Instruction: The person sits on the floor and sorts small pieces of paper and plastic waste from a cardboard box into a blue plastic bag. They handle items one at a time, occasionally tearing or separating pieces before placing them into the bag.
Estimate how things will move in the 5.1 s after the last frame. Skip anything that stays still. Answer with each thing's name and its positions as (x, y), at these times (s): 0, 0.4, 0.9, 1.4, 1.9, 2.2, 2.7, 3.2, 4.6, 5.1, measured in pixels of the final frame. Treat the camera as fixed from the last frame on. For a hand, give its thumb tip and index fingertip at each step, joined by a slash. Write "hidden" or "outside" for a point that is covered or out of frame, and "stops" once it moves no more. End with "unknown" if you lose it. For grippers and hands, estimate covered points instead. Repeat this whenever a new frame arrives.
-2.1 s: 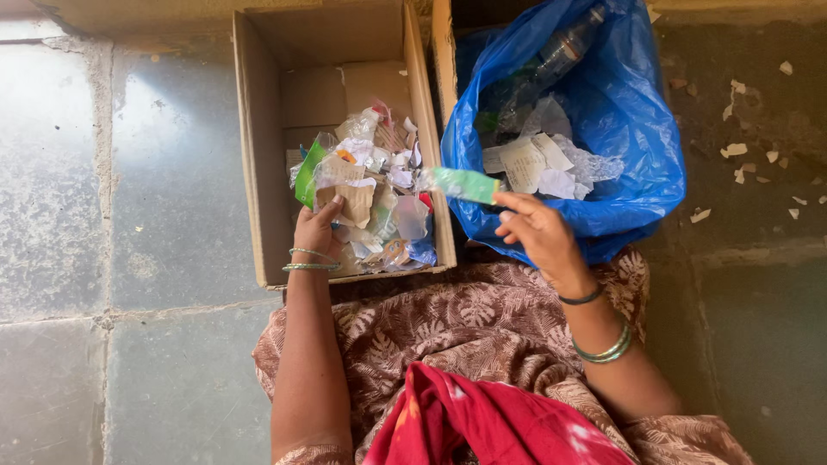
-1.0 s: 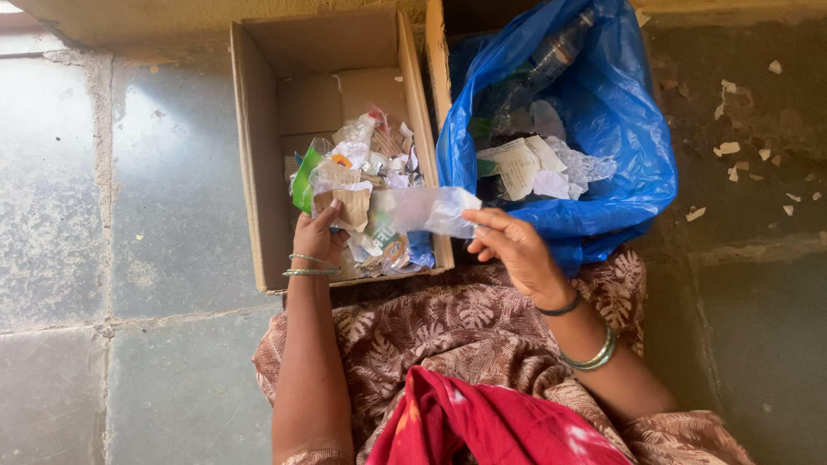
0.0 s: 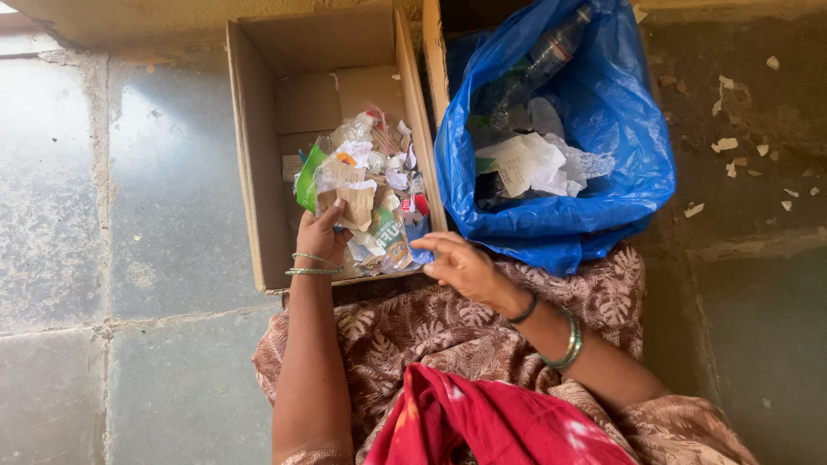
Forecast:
green snack wrapper with orange logo: (311, 176) (305, 177) (352, 191) (372, 225) (377, 228) (383, 236) (388, 233) (337, 205) (355, 181) (341, 173)
green and white printed label: (386, 234) (431, 212) (521, 149) (521, 149) (521, 149) (521, 149) (521, 149) (521, 149) hidden hidden
torn brown cardboard piece: (354, 204) (349, 201) (379, 221) (395, 234) (400, 238) (402, 245) (402, 244) (358, 230) (392, 222) (446, 187)
small white paper scrap: hidden hidden hidden (379, 204) (382, 209) (393, 217) (512, 145) hidden hidden hidden
left hand: (340, 201)/(340, 195) (334, 201)/(333, 193) (368, 216)/(365, 210) (376, 236)/(377, 228) (378, 240)/(383, 228) (386, 246)/(390, 230) (382, 245)/(388, 230) (343, 229)/(346, 217) (364, 215)/(369, 207) (361, 205)/(364, 207)
right hand: (428, 266)/(416, 247) (462, 250)/(447, 240) (521, 204)/(520, 184) (443, 202)/(431, 193) (430, 218)/(416, 210) (413, 219)/(409, 203) (521, 150)/(525, 142) (437, 206)/(431, 196) (414, 228)/(406, 204) (426, 215)/(425, 204)

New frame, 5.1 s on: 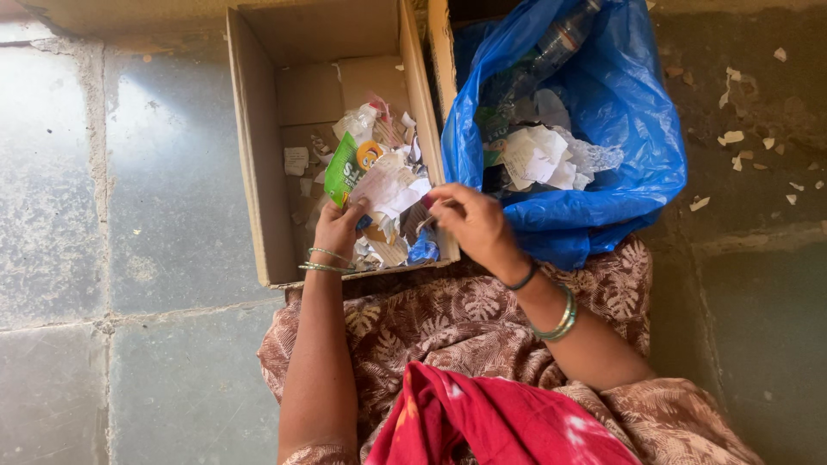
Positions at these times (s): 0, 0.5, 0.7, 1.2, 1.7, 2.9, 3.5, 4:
green snack wrapper with orange logo: (346, 167) (354, 165) (351, 170) (349, 168) (347, 172) hidden (513, 169) (513, 169)
torn brown cardboard piece: (454, 180) (517, 138) hidden hidden hidden hidden hidden hidden
pink and white printed paper: (390, 189) (393, 185) (390, 187) (390, 189) (385, 192) (409, 213) (402, 205) (379, 181)
blue and white wrapper strip: hidden hidden hidden hidden hidden hidden (479, 142) (580, 170)
left hand: (365, 199)/(368, 201) (370, 202)/(372, 201) (370, 203)/(372, 202) (368, 201)/(371, 200) (364, 201)/(366, 200) (386, 214)/(384, 207) (380, 208)/(378, 205) (359, 198)/(358, 190)
right hand: (434, 210)/(432, 198) (426, 226)/(420, 207) (399, 233)/(397, 205) (488, 190)/(495, 162) (478, 201)/(472, 188) (496, 178)/(489, 172) (515, 157)/(508, 135) (441, 239)/(430, 225)

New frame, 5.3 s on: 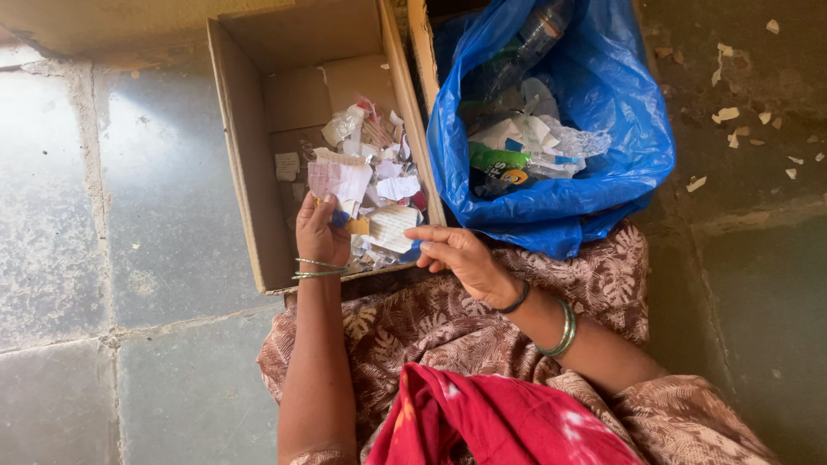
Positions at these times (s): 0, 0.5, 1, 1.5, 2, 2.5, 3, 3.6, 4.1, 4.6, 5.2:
pink and white printed paper: (339, 181) (349, 182) (354, 181) (388, 195) (392, 201) (420, 181) (479, 139) hidden hidden hidden hidden
handwritten paper scrap: (393, 227) (516, 129) (516, 129) (516, 129) (516, 129) (516, 129) (516, 129) hidden hidden hidden hidden
small tan cardboard scrap: hidden (395, 222) (408, 191) (524, 149) (524, 149) (524, 149) (524, 149) (524, 149) (524, 149) (524, 149) hidden
cream printed paper piece: hidden hidden hidden hidden (412, 187) (390, 198) (402, 201) (488, 101) stops
yellow corrugated cardboard strip: (358, 226) (368, 230) (371, 228) (383, 233) (381, 240) (381, 239) (384, 241) (386, 232) (417, 221) (517, 111) (517, 111)
triangular white paper scrap: hidden hidden hidden hidden hidden hidden hidden (365, 189) (361, 184) (375, 187) (401, 206)
left hand: (331, 195)/(328, 182) (342, 197)/(342, 180) (344, 200)/(343, 185) (364, 201)/(363, 202) (367, 203)/(368, 202) (366, 204)/(366, 203) (375, 207)/(374, 205) (363, 200)/(360, 194) (360, 199)/(357, 194) (374, 201)/(375, 199) (394, 213)/(397, 209)
right hand: (424, 246)/(409, 234) (498, 202)/(497, 179) (427, 229)/(418, 192) (469, 213)/(461, 195) (445, 213)/(434, 197) (451, 209)/(442, 191) (434, 230)/(428, 203) (442, 231)/(432, 213) (447, 238)/(434, 224) (419, 247)/(408, 227) (452, 221)/(441, 199)

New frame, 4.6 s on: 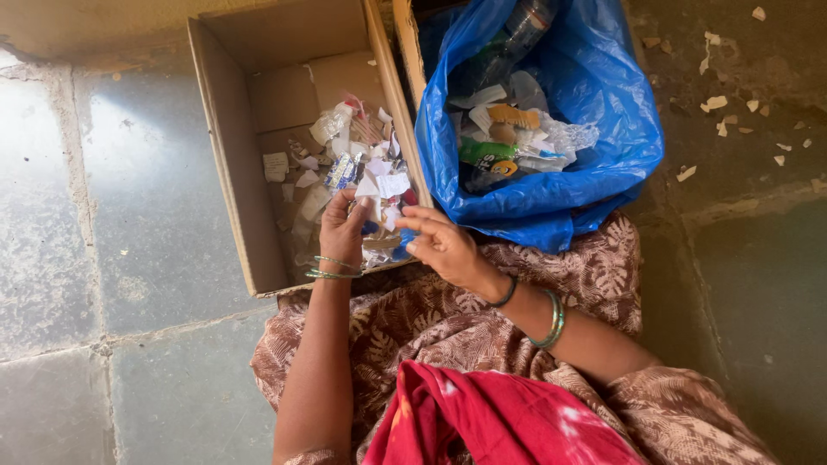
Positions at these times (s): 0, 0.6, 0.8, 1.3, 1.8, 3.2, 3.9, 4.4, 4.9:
triangular white paper scrap: (366, 186) (393, 204) (404, 209) hidden hidden hidden hidden hidden hidden
colourful printed clear wrapper: hidden hidden hidden hidden hidden hidden hidden (322, 167) (345, 173)
left hand: (365, 200)/(365, 198) (385, 212)/(388, 207) (390, 216)/(394, 211) (386, 211)/(385, 206) (336, 188)/(370, 190) (331, 190)/(319, 175) (370, 217)/(373, 206) (316, 184)/(314, 179) (342, 192)/(339, 188)
right hand: (411, 245)/(400, 225) (443, 218)/(432, 196) (421, 233)/(407, 211) (411, 245)/(398, 226) (494, 182)/(503, 146) (556, 155)/(562, 130) (513, 206)/(517, 174) (504, 223)/(500, 206) (426, 246)/(414, 218)

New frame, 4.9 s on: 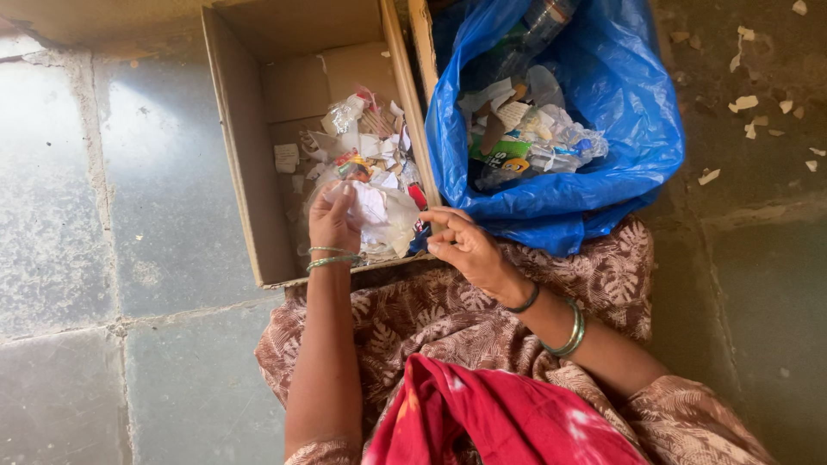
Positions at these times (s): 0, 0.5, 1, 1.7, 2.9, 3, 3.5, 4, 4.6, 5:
colourful printed clear wrapper: (350, 171) (354, 171) (362, 182) (405, 194) (536, 118) (536, 118) (536, 118) (536, 118) hidden hidden
yellowish translucent plastic piece: (398, 222) (398, 222) (419, 224) (545, 158) stops
clear plastic strip: hidden hidden hidden hidden (412, 204) (418, 197) (553, 131) (553, 131) hidden hidden
white lined paper piece: (366, 203) (371, 204) (377, 217) (402, 224) (414, 234) (410, 229) (401, 220) (387, 210) (374, 197) (342, 184)
small off-white paper rectangle: hidden hidden hidden hidden hidden hidden hidden (483, 138) (505, 115) (505, 115)
silvery plastic wrapper strip: hidden hidden hidden hidden hidden hidden hidden hidden (390, 238) (477, 125)
left hand: (349, 188)/(345, 184) (349, 189)/(347, 184) (354, 199)/(353, 189) (388, 205)/(392, 200) (402, 213)/(409, 210) (397, 211)/(404, 206) (387, 205)/(393, 200) (369, 190)/(371, 187) (348, 190)/(340, 186) (333, 187)/(327, 184)
right hand: (430, 246)/(419, 217) (495, 198)/(485, 175) (446, 240)/(425, 224) (466, 206)/(453, 191) (446, 213)/(430, 194) (450, 203)/(434, 180) (493, 187)/(489, 159) (494, 175)/(502, 137) (424, 251)/(409, 241) (514, 191)/(504, 169)

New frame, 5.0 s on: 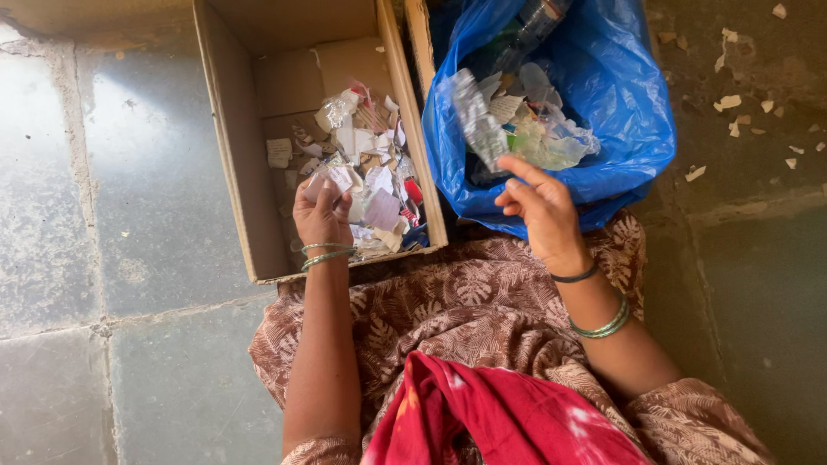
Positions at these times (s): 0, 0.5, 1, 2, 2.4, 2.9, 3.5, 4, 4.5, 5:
white lined paper piece: (339, 178) (382, 192) (395, 192) (512, 121) stops
plain white paper scrap: hidden hidden hidden (412, 211) (476, 160) hidden hidden hidden hidden hidden
left hand: (329, 181)/(323, 178) (374, 190)/(370, 184) (386, 191)/(382, 190) (399, 204)/(400, 189) (346, 185)/(344, 175) (371, 264)/(367, 194) (360, 229)/(361, 221) (347, 214)/(347, 206) (367, 216)/(367, 209) (365, 215)/(366, 206)
right hand: (513, 184)/(502, 162) (434, 225)/(421, 211) (448, 211)/(436, 191) (435, 218)/(420, 203) (497, 171)/(491, 157) (540, 185)/(556, 142) (520, 203)/(515, 184) (480, 226)/(472, 209) (412, 223)/(397, 210) (436, 221)/(420, 210)

